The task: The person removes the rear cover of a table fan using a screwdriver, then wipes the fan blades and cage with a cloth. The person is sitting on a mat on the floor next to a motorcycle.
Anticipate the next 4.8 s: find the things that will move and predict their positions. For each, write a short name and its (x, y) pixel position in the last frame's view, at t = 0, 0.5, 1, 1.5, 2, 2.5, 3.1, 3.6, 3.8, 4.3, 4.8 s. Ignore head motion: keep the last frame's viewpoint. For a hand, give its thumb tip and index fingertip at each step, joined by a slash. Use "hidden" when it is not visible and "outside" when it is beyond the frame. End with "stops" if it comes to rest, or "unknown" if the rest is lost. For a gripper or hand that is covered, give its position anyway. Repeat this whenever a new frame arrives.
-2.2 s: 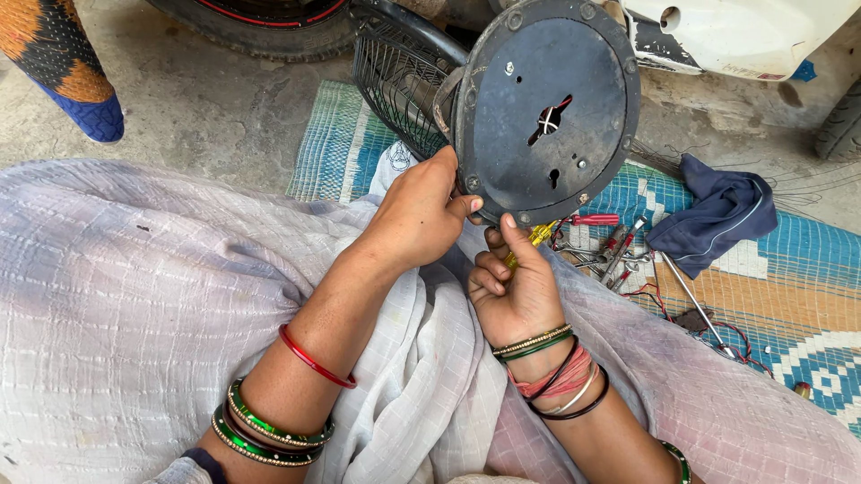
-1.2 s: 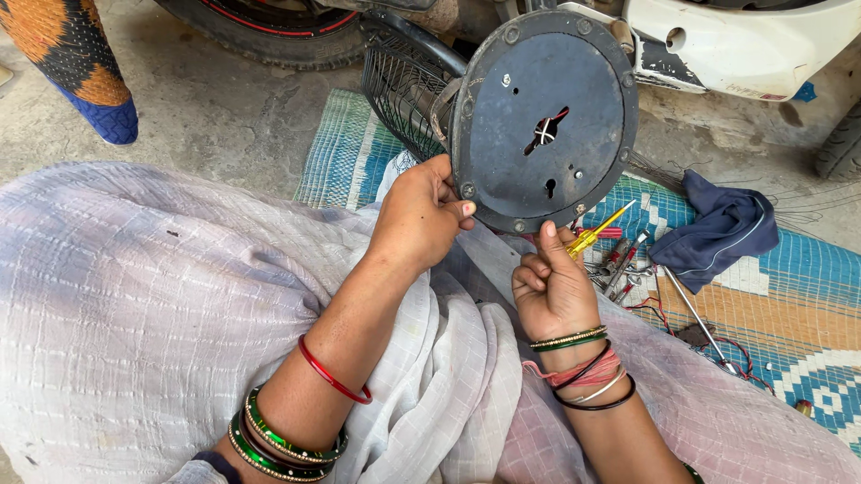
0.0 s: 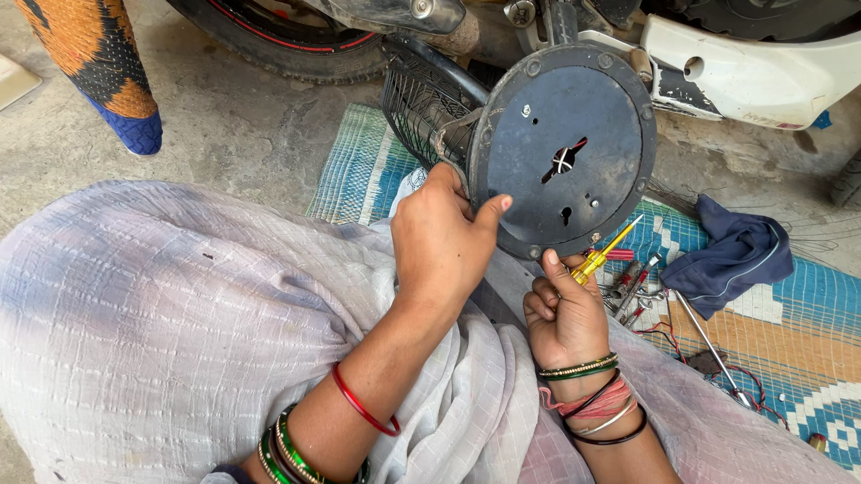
black table fan: (525, 134) (521, 137) (519, 139) (520, 138) (510, 143) (513, 145) stops
yellow-handled screwdriver: (601, 255) (602, 258) (601, 260) (605, 258) (599, 251) (637, 247) (654, 236) (660, 230) stops
left hand: (500, 202)/(466, 207) (484, 201)/(448, 172) (477, 191)/(461, 175) (465, 178)/(464, 169) (452, 185)/(454, 175) (467, 192)/(448, 179) (463, 195)/(454, 178) (459, 184)/(449, 172) (456, 179)/(455, 170) (452, 177)/(452, 166) (448, 174)/(452, 163)
right hand: (554, 257)/(570, 261) (552, 260)/(568, 264) (552, 261)/(568, 266) (559, 258)/(572, 263) (553, 258)/(572, 260) (589, 246)/(598, 251) (597, 243)/(607, 240) (608, 234)/(617, 234) (613, 232)/(624, 235) (623, 228)/(625, 232) (622, 229)/(620, 232)

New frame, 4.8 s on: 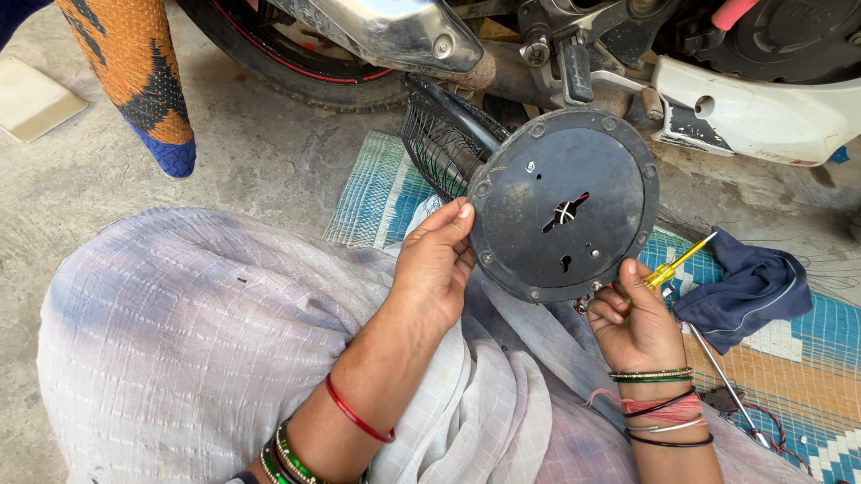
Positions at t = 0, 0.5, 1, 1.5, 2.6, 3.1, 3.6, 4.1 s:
black table fan: (527, 186) (521, 189) (523, 193) (525, 190) (531, 195) (525, 204) (550, 203) (565, 196)
yellow-handled screwdriver: (673, 266) (664, 270) (663, 274) (661, 272) (622, 246) (579, 227) (615, 212) (632, 193)
left hand: (465, 209)/(469, 198) (463, 211)/(462, 202) (478, 237)/(464, 207) (468, 228)/(469, 210) (484, 237)/(465, 210) (496, 239)/(479, 228) (560, 250)/(535, 240) (619, 261)/(596, 233)
right hand: (633, 263)/(631, 267) (623, 270)/(626, 272) (625, 270)/(626, 272) (627, 271)/(629, 274) (605, 252)/(609, 223) (574, 245)/(612, 215) (613, 241)/(645, 225) (605, 204)/(654, 219)

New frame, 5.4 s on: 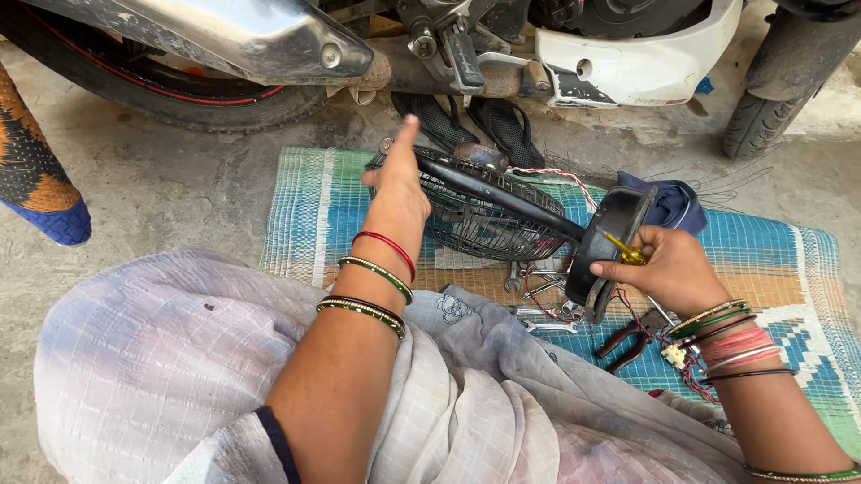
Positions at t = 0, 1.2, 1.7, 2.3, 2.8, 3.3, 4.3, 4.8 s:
black table fan: (518, 215) (575, 238) (564, 222) (577, 223) (580, 215) (585, 220) (606, 207) (583, 194)
yellow-handled screwdriver: (624, 249) (681, 287) (644, 238) (701, 195) (620, 243) (645, 222) (722, 200) (778, 151)
left hand: (416, 118)/(362, 182) (595, 195)/(473, 205) (549, 175)/(517, 198) (545, 171)/(538, 187) (556, 168)/(553, 206) (493, 197)/(494, 181) (543, 147)/(520, 137) (532, 74)/(498, 74)
right hand: (599, 271)/(614, 266) (668, 325)/(696, 320) (622, 268)/(657, 237) (649, 237)/(684, 192) (607, 234)/(615, 213) (637, 227)/(636, 206) (697, 204)/(700, 187) (710, 156)/(719, 139)

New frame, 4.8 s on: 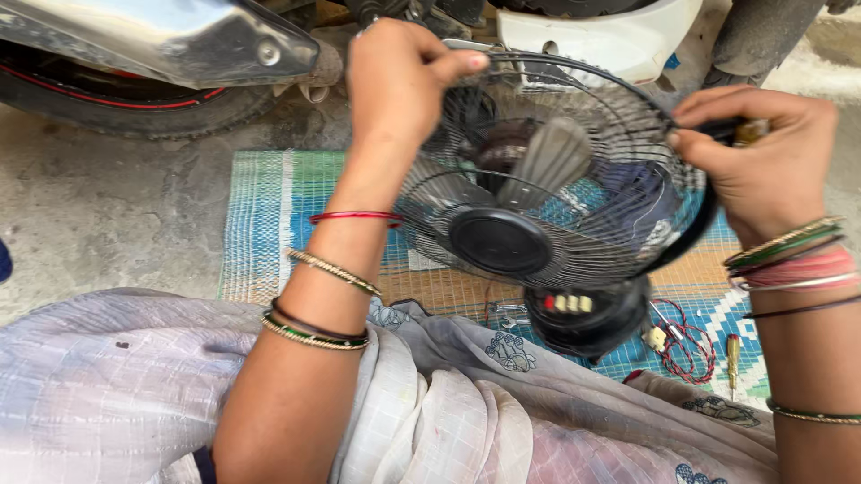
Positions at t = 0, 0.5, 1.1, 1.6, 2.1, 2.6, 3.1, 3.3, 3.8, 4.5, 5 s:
black table fan: (545, 188) (357, 157) (345, 153) (382, 152) (420, 161) (421, 155) (418, 157) (414, 151) (417, 160) (426, 177) (420, 169)
yellow-handled screwdriver: (744, 132) (518, 98) (509, 92) (481, 304) (445, 308) (426, 307) (398, 311) (386, 313) (349, 318) (620, 187) (604, 77)
red and black twisted power cord: (678, 344) (678, 344) (678, 344) (675, 344) (679, 345) (679, 356) (566, 360) (518, 361) (391, 365) (434, 345) (434, 345)
left hand: (481, 61)/(446, 62) (281, 33)/(228, 34) (305, 36)/(243, 44) (397, 77)/(364, 8) (419, 156)/(419, 55) (436, 111)/(348, 39) (440, 118)/(345, 44) (440, 121)/(347, 48) (424, 179)/(348, 65) (412, 219)/(338, 70) (402, 213)/(356, 72)
right hand: (675, 140)/(683, 121) (486, 115)/(486, 97) (477, 102)/(484, 83) (483, 303)/(473, 298) (469, 299)/(464, 288) (442, 314)/(430, 305) (331, 322)/(322, 299) (336, 334)/(325, 322) (359, 320)/(346, 312) (598, 197)/(585, 201) (541, 112)/(543, 87)

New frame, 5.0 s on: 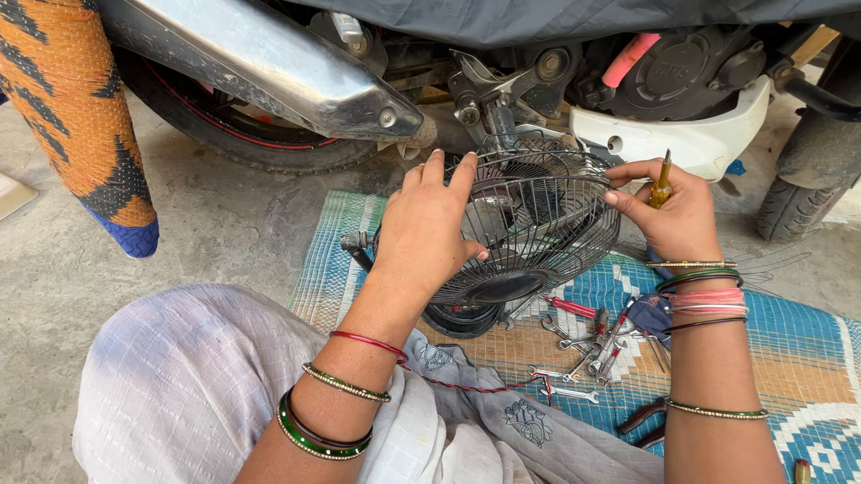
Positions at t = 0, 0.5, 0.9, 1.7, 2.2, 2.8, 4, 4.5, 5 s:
black table fan: (498, 229) (501, 229) (506, 226) (498, 235) (499, 232) (513, 227) (495, 231) (482, 212) (480, 209)
yellow-handled screwdriver: (662, 181) (640, 196) (650, 188) (621, 282) (575, 404) (549, 403) stops
tan cleaning cloth: hidden hidden hidden hidden hidden hidden (629, 331) (455, 282) (483, 281)
left hand: (479, 261)/(469, 151) (487, 256)/(486, 179) (486, 216)/(479, 203) (482, 196)/(469, 198) (476, 189)/(458, 192) (479, 193)/(462, 200) (472, 174)/(460, 179) (452, 143)/(442, 151) (461, 137)/(447, 146)
right hand: (604, 200)/(608, 180) (605, 224)/(608, 210) (605, 216)/(607, 200) (610, 292)/(603, 300) (572, 403)/(570, 398) (574, 393)/(579, 397) (675, 259)/(665, 264) (474, 288)/(471, 250) (510, 270)/(510, 243)

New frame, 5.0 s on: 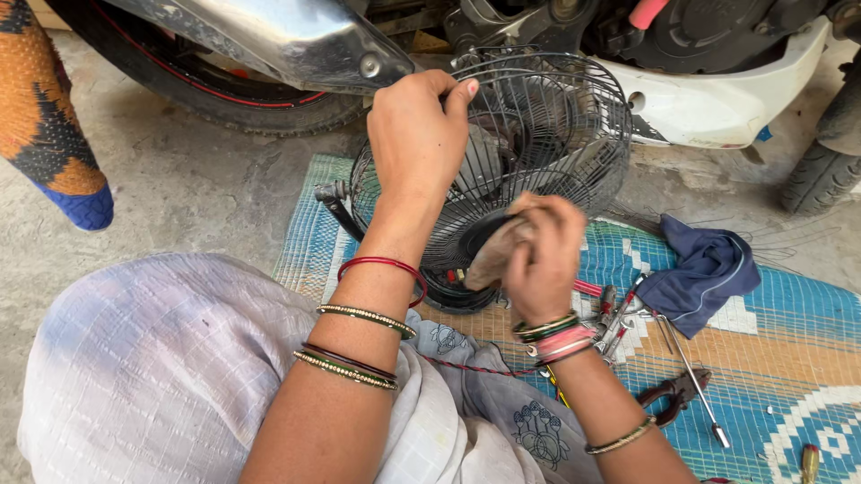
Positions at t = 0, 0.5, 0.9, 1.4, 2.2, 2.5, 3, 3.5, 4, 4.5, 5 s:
black table fan: (495, 168) (493, 166) (489, 163) (488, 168) (489, 183) (492, 184) (504, 186) (504, 187) (503, 181) (501, 181) (494, 182)
tan cleaning cloth: (495, 253) (436, 270) (382, 284) (360, 299) (524, 325) (540, 362) (533, 351) (560, 343) (559, 336) (559, 336) (549, 355)
left hand: (474, 80)/(456, 93) (497, 160)/(466, 74) (499, 155)/(468, 69) (498, 153)/(464, 67) (495, 156)/(465, 89) (489, 154)/(461, 98) (495, 158)/(464, 98) (496, 164)/(473, 91) (500, 164)/(468, 98) (501, 157)/(473, 90) (497, 165)/(464, 94)
right hand: (526, 240)/(527, 209) (489, 242)/(470, 218) (499, 239)/(485, 209) (519, 217)/(509, 200) (624, 241)/(607, 247) (560, 335)/(568, 327) (542, 339)/(540, 338) (564, 290)/(571, 296) (645, 330)/(649, 324) (654, 294)/(659, 295) (559, 317)/(576, 308)

